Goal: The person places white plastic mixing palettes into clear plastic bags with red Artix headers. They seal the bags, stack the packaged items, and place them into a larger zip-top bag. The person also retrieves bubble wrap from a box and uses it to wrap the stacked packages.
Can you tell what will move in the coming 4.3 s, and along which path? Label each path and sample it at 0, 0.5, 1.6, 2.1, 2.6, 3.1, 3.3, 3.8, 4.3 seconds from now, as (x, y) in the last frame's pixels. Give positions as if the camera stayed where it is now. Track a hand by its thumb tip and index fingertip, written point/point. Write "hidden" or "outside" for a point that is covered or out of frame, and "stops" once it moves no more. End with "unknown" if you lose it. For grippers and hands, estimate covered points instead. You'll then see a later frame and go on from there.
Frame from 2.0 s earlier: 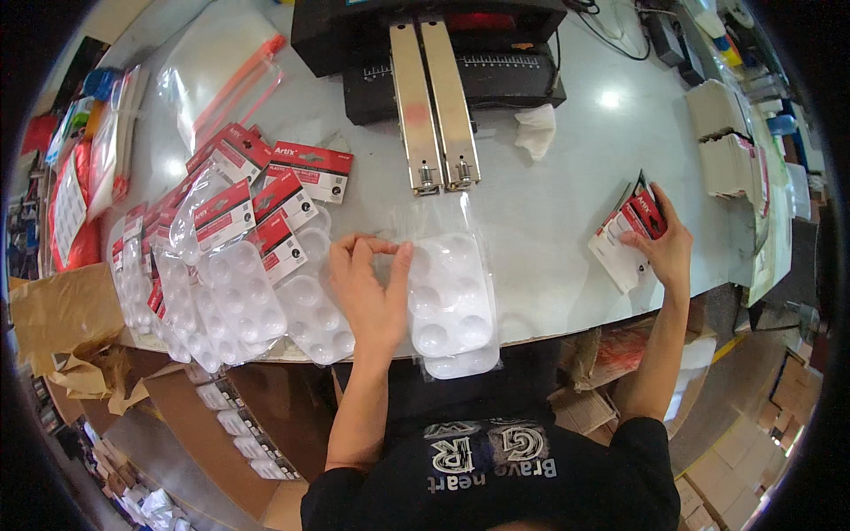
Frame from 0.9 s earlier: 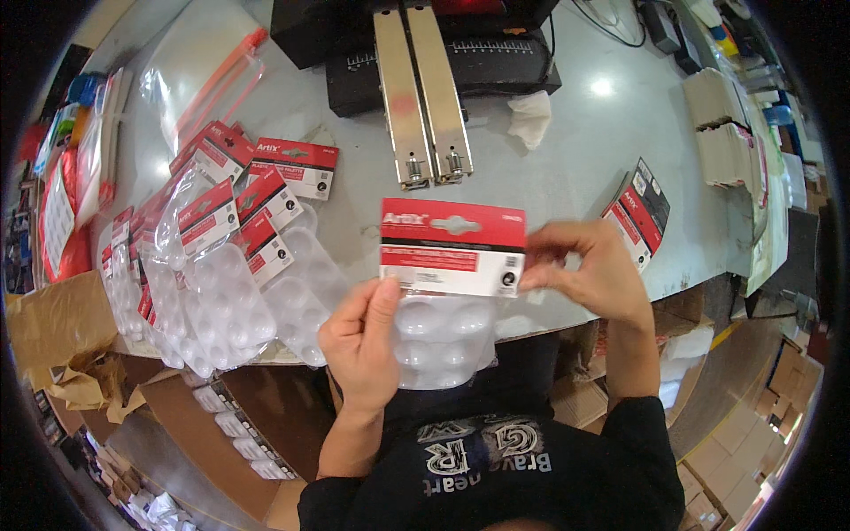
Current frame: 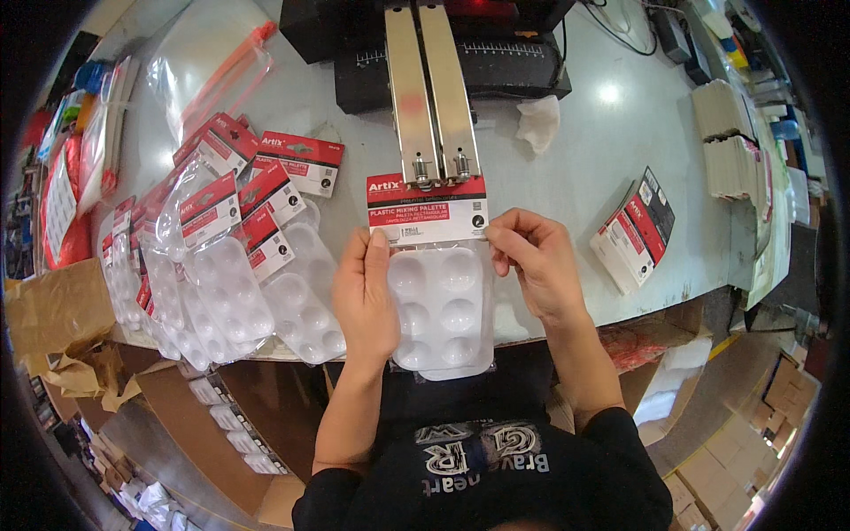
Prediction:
bagged white palette: (438, 308) (437, 269) (269, 271) stops
red Artix header card: (426, 210) (419, 167) (240, 189) stops
bagged white palette: (453, 360) (453, 360) (456, 332) (467, 352) (443, 338) (444, 339) (447, 324) (440, 305) (433, 272)
red Artix header card: hidden hidden (649, 245) (486, 274) (436, 243) (436, 242) (428, 228) (426, 209) (416, 167)
left hand: (377, 238)/(387, 263) (375, 201)/(389, 218) (429, 284)/(412, 281) (448, 301)/(452, 302) (381, 282)/(400, 277) (383, 281)/(395, 283) (380, 263)/(398, 277) (371, 228)/(393, 249) (369, 195)/(384, 223)
right hand: (492, 235)/(489, 242) (486, 191)/(476, 196) (630, 232)/(642, 194) (484, 290)/(494, 261) (503, 273)/(499, 279) (507, 276)/(505, 278) (492, 254)/(493, 262) (493, 223)/(487, 232) (484, 190)/(477, 200)

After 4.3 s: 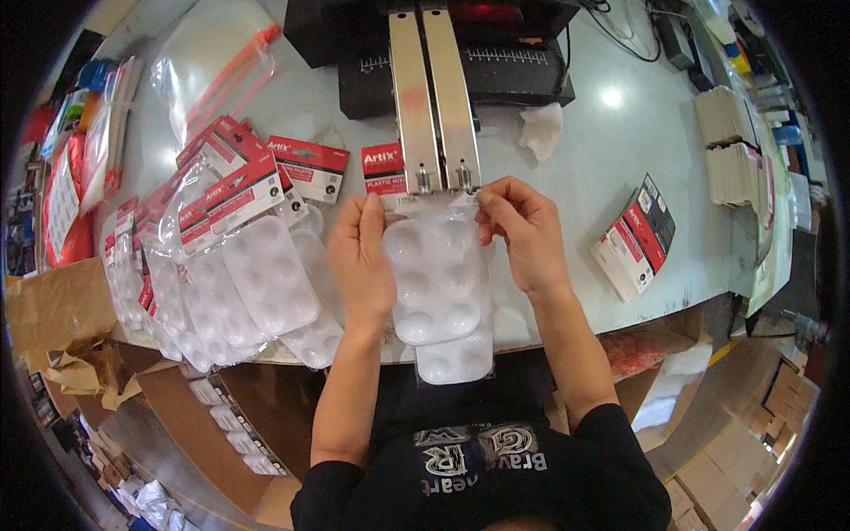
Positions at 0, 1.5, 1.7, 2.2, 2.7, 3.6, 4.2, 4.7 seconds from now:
bagged white palette: (434, 279) (252, 282) (252, 282) (252, 282) (252, 282) hidden hidden hidden
red Artix header card: (418, 174) (208, 210) (208, 210) (208, 210) (208, 210) hidden hidden hidden
bagged white palette: (454, 361) (462, 359) (467, 360) (435, 339) (442, 296) (271, 288) stops
red Artix header card: hidden (486, 288) (489, 294) (439, 255) (425, 199) (216, 216) stops
bagged white palette: hidden hidden hidden hidden (454, 367) (459, 331) (446, 348) (472, 356)
left hand: (372, 201)/(386, 230) (445, 313)/(443, 306) (448, 313)/(447, 314) (382, 280)/(392, 275) (378, 225)/(391, 245) (423, 279)/(405, 275) (412, 300)/(426, 297) (435, 298)/(452, 292)
right hand: (486, 198)/(479, 208) (477, 314)/(498, 270) (482, 321)/(499, 278) (500, 285)/(497, 289) (487, 220)/(485, 229) (626, 249)/(661, 192) (613, 253)/(652, 178) (627, 253)/(648, 190)

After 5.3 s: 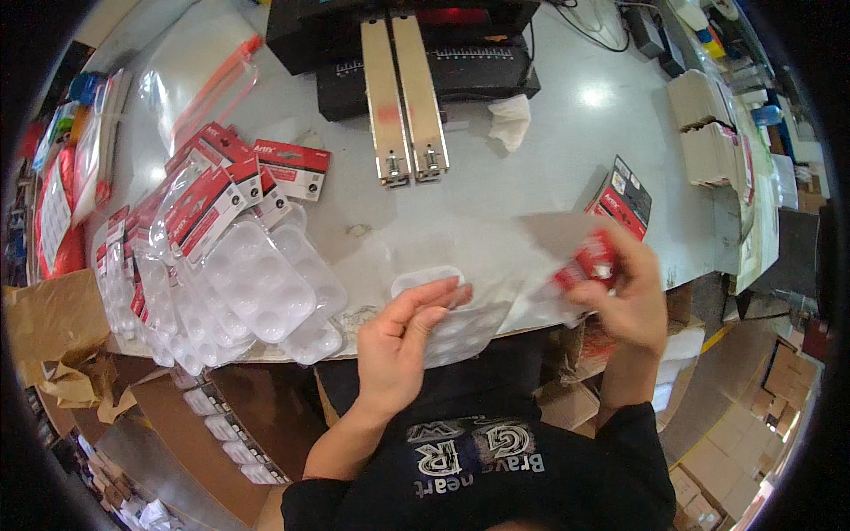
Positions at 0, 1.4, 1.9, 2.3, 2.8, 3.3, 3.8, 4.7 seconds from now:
bagged white palette: (458, 329) (429, 342) (421, 303) (418, 297) (420, 276) (377, 297) (244, 286) hidden
red Artix header card: (587, 269) (422, 249) (405, 217) (403, 203) (402, 185) (377, 201) (215, 202) hidden
bagged white palette: hidden hidden hidden hidden (439, 349) (439, 349) (436, 314) (435, 312)
red Artix header card: hidden hidden hidden hidden hidden hidden (623, 214) (594, 217)
left hand: (437, 304)/(449, 285) (371, 283)/(388, 283) (354, 243)/(369, 262) (355, 228)/(370, 248) (353, 207)/(370, 233) (303, 214)/(312, 228) (400, 281)/(371, 275) (403, 274)/(414, 262)
right hand: (555, 290)/(566, 230) (490, 276)/(483, 276) (465, 235)/(469, 248) (461, 226)/(460, 234) (459, 198)/(456, 207) (516, 210)/(530, 172) (607, 246)/(633, 173) (574, 232)/(619, 176)

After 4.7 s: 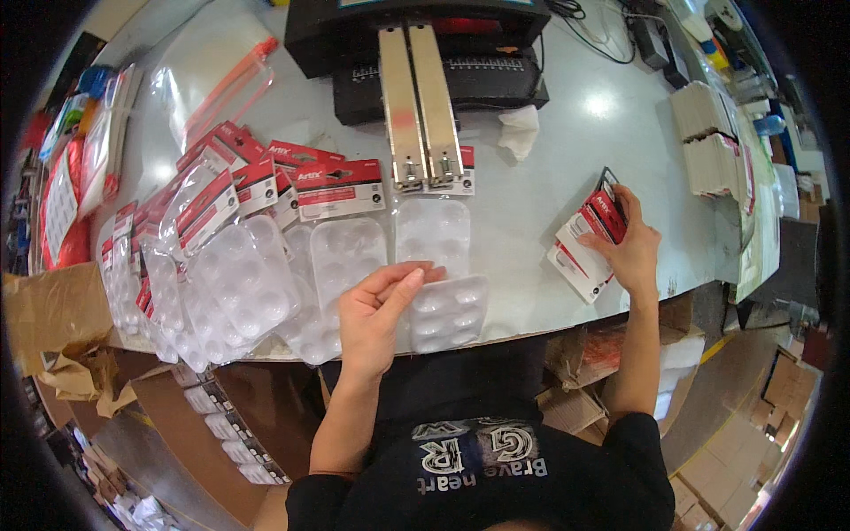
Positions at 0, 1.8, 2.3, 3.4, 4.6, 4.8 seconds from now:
bagged white palette: (445, 313) (438, 341) (432, 344) (426, 267) (292, 267) (292, 267)
red Artix header card: (598, 226) (439, 251) (428, 252) (413, 172) (253, 197) (253, 197)
stack of packaged palettes: hidden hidden hidden hidden (409, 234) (421, 268)
left hand: (414, 277)/(424, 266) (393, 282)/(403, 279) (377, 286)/(392, 287) (367, 199)/(379, 220) (303, 280)/(226, 256) (304, 282)/(224, 259)
right hand: (578, 240)/(622, 186) (494, 275)/(498, 274) (487, 283)/(487, 290) (467, 194)/(457, 202) (430, 254)/(452, 242) (409, 277)/(423, 256)

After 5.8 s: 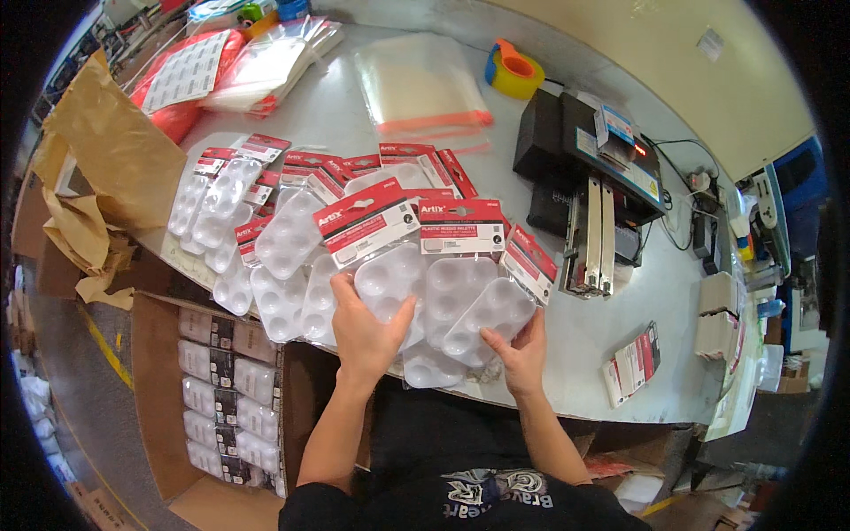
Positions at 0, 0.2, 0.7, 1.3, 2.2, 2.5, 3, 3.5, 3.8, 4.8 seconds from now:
stack of packaged palettes: (445, 285) (443, 282) (446, 287) (471, 343) (484, 282) (501, 283) (542, 313) (515, 349) (542, 320) (522, 305)
small bunch of packaged palettes: hidden hidden hidden hidden hidden hidden (400, 192) (400, 192) (412, 190) (455, 216)
left hand: (409, 298)/(359, 268) (408, 296)/(366, 270) (368, 308)/(377, 273) (478, 376)/(430, 335) (496, 306)/(431, 255) (514, 289)/(469, 232) (506, 400)/(463, 269) (488, 386)/(477, 302) (422, 204)/(362, 170) (473, 240)/(423, 203)
right hand: (482, 333)/(515, 294) (472, 344)/(510, 299) (475, 336)/(495, 283) (467, 399)/(515, 326) (488, 322)/(499, 289) (506, 310)/(509, 285) (521, 407)/(512, 332) (498, 401)/(491, 354) (504, 386)/(515, 337) (495, 378)/(520, 319)

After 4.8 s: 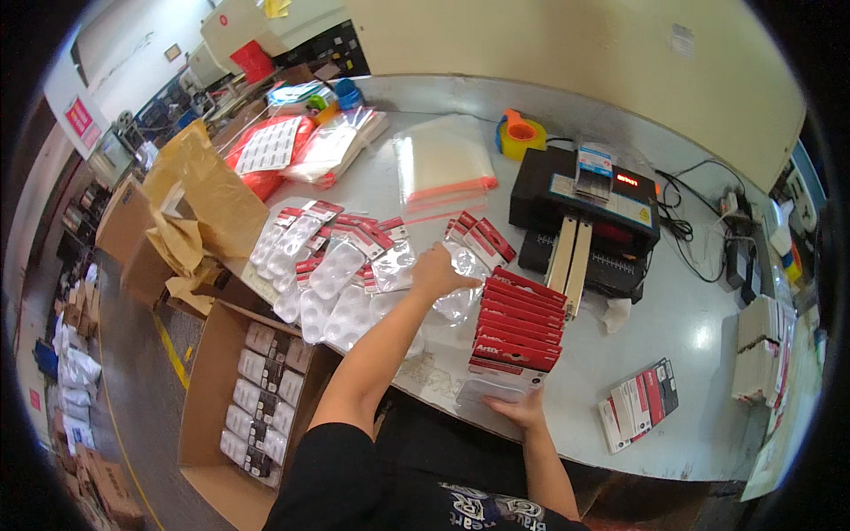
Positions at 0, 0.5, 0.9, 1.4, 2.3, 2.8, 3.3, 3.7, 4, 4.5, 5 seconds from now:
stack of packaged palettes: (514, 340) (524, 341) (528, 343) (518, 339) (523, 334) (480, 334) (469, 315) (469, 318) (471, 318) (485, 327) (468, 323)
small bunch of packaged palettes: (465, 265) (350, 244) (352, 251) (427, 255) (375, 275) (422, 295) hidden hidden hidden hidden hidden
left hand: (477, 285)/(438, 256) (367, 262)/(340, 246) (356, 265)/(329, 252) (433, 262)/(404, 252) (388, 285)/(365, 279) (414, 337)/(421, 308) (421, 408)/(421, 292) (440, 400)/(410, 288) (447, 397)/(414, 288) (459, 395)/(427, 304) (461, 391)/(438, 313)
right hand: (481, 405)/(515, 354) (492, 407)/(515, 363) (492, 408)/(517, 363) (491, 403)/(514, 357) (489, 400)/(516, 353) (476, 414)/(474, 355) (470, 403)/(482, 329) (477, 398)/(470, 342) (484, 393)/(475, 344) (491, 395)/(479, 357) (452, 404)/(467, 344)

